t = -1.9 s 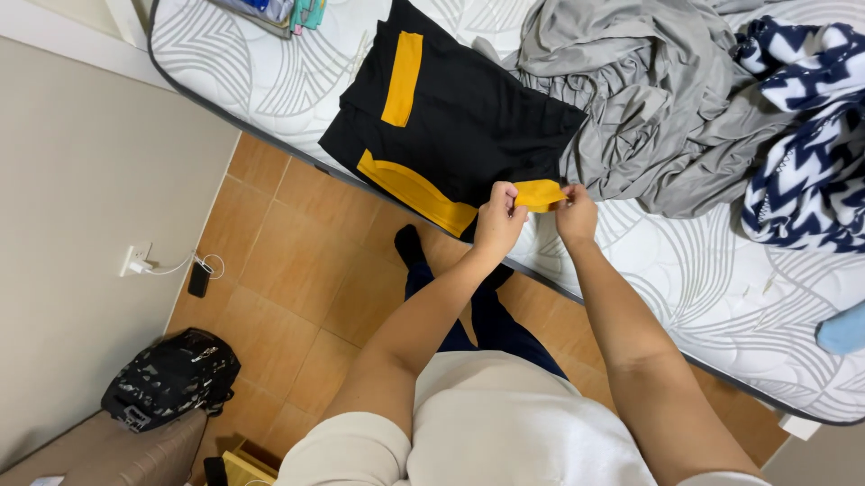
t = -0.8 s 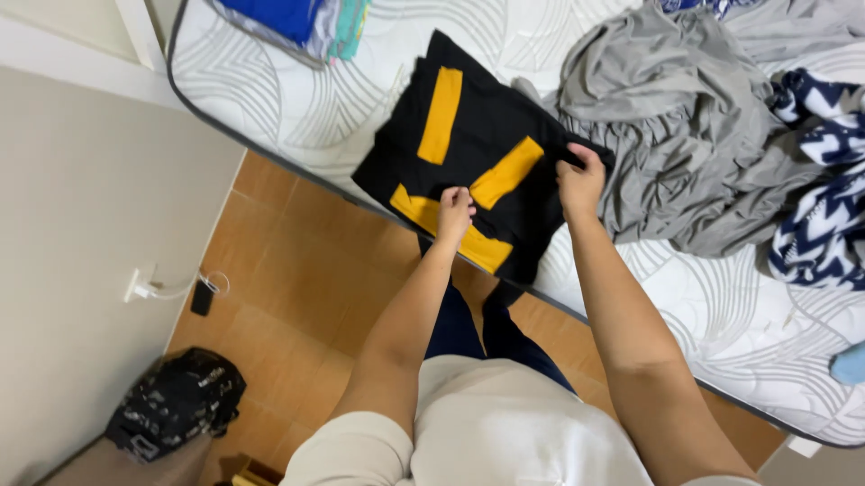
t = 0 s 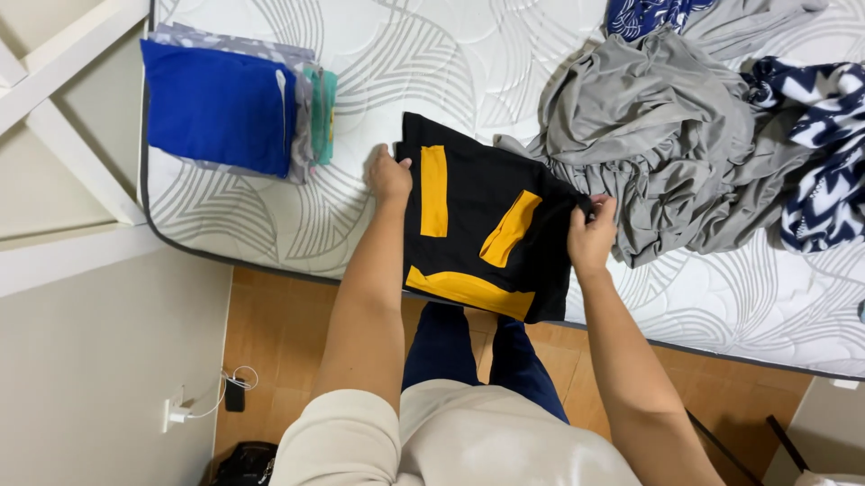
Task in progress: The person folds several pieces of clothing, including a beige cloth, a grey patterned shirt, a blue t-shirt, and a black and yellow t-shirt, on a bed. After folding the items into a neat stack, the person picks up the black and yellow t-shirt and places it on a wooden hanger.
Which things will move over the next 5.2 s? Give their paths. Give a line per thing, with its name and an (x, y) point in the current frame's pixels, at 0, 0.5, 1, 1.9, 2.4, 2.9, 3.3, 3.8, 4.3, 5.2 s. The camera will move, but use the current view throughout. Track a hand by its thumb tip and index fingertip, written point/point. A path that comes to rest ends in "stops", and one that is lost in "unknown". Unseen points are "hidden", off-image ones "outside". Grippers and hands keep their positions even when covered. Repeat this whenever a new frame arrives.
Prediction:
black and yellow t-shirt: (484, 223) (481, 220) (479, 268) (546, 327) (486, 225) (414, 168) (387, 188) (389, 187) (384, 175) (377, 179)
left hand: (405, 158)/(381, 142) (425, 153)/(413, 149) (504, 225)/(497, 206) (452, 284)/(448, 265) (421, 237)/(401, 193) (344, 157)/(334, 136) (380, 245)/(377, 226) (346, 200)/(337, 190) (339, 183)/(318, 174) (375, 179)/(364, 151)
right hand: (581, 204)/(594, 198) (551, 205)/(543, 199) (510, 221)/(524, 211) (626, 282)/(620, 281) (603, 149)/(609, 152) (524, 118)/(522, 112) (494, 222)/(482, 215) (457, 168)/(459, 161) (428, 126)/(429, 122) (384, 175)/(379, 150)

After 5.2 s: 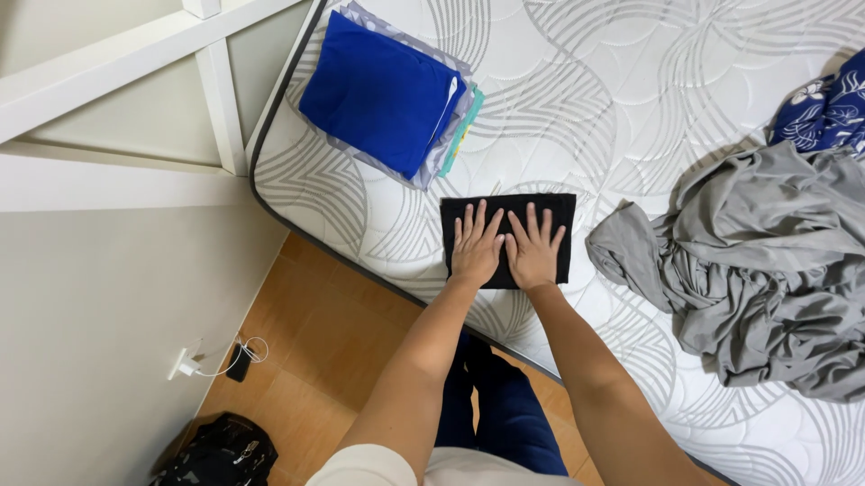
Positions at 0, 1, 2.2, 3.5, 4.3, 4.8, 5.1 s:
black and yellow t-shirt: (508, 240) (507, 256) (365, 119) (372, 109) (390, 116) (381, 115) (311, 125)
folded blue t-shirt: (381, 94) (381, 94) (381, 94) (381, 94) (379, 151) (379, 182) (318, 205)
left hand: (501, 237)/(500, 209) (446, 243)/(449, 225) (399, 171)/(404, 127) (443, 195)/(440, 182) (341, 132)/(321, 123) (332, 129)/(323, 131) (273, 158)/(262, 138)
right hand: (509, 236)/(512, 211) (550, 272)/(559, 234) (435, 191)/(439, 153) (499, 221)/(507, 195) (433, 153)/(435, 164) (417, 144)/(460, 116) (368, 155)/(388, 63)

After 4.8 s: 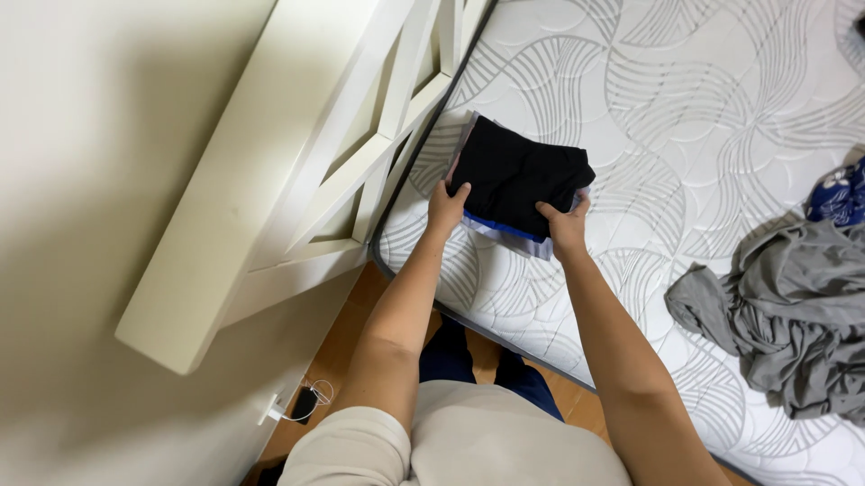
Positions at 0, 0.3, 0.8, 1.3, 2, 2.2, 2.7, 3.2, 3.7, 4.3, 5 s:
black and yellow t-shirt: (520, 177) (495, 177) (513, 270) (545, 293) outside outside outside outside outside outside outside
folded blue t-shirt: (506, 227) (468, 251) (535, 281) (582, 302) (548, 340) stops
left hand: (469, 183)/(456, 184) (436, 198)/(423, 183) (469, 271)/(464, 257) (509, 309)/(512, 290) outside outside outside outside outside outside outside
right hand: (541, 202)/(574, 185) (531, 203)/(563, 144) (563, 277)/(564, 244) (582, 279)/(570, 285) outside/(358, 480) outside outside outside outside outside outside

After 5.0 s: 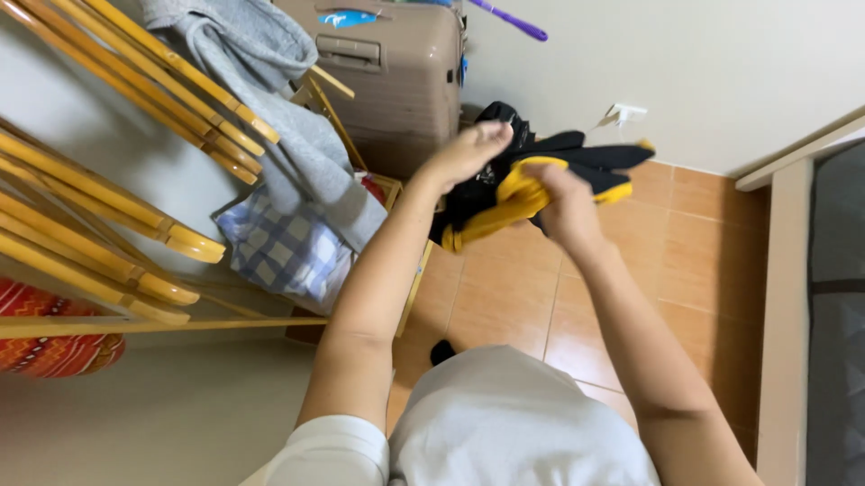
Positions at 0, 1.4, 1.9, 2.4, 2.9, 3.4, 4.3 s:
black and yellow t-shirt: (534, 186) (508, 145) (514, 172) (552, 126) (577, 134) (629, 208) (662, 157)
wooden hanger: (189, 65) (189, 65) outside outside outside outside (794, 7)
left hand: (509, 125)/(512, 123) (480, 37)/(483, 22) outside outside (650, 139)/(649, 98) (599, 39)/outside (624, 53)/(616, 14)
right hand: (538, 190)/(527, 170) (548, 125)/(546, 120) (561, 67)/(547, 77) (604, 18)/(580, 34) (656, 59)/(647, 68) (659, 144)/(653, 135) (776, 131)/(775, 96)

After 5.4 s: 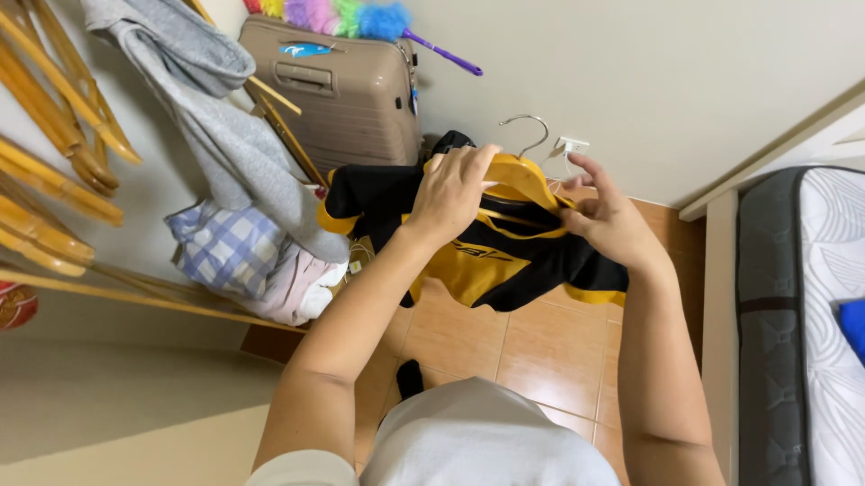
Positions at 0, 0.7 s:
black and yellow t-shirt: (476, 243) (429, 228)
wooden hanger: (507, 182) (358, 123)
left hand: (487, 172)/(491, 143) (353, 123)/(305, 78)
right hand: (571, 222)/(571, 167) (546, 199)/(538, 196)

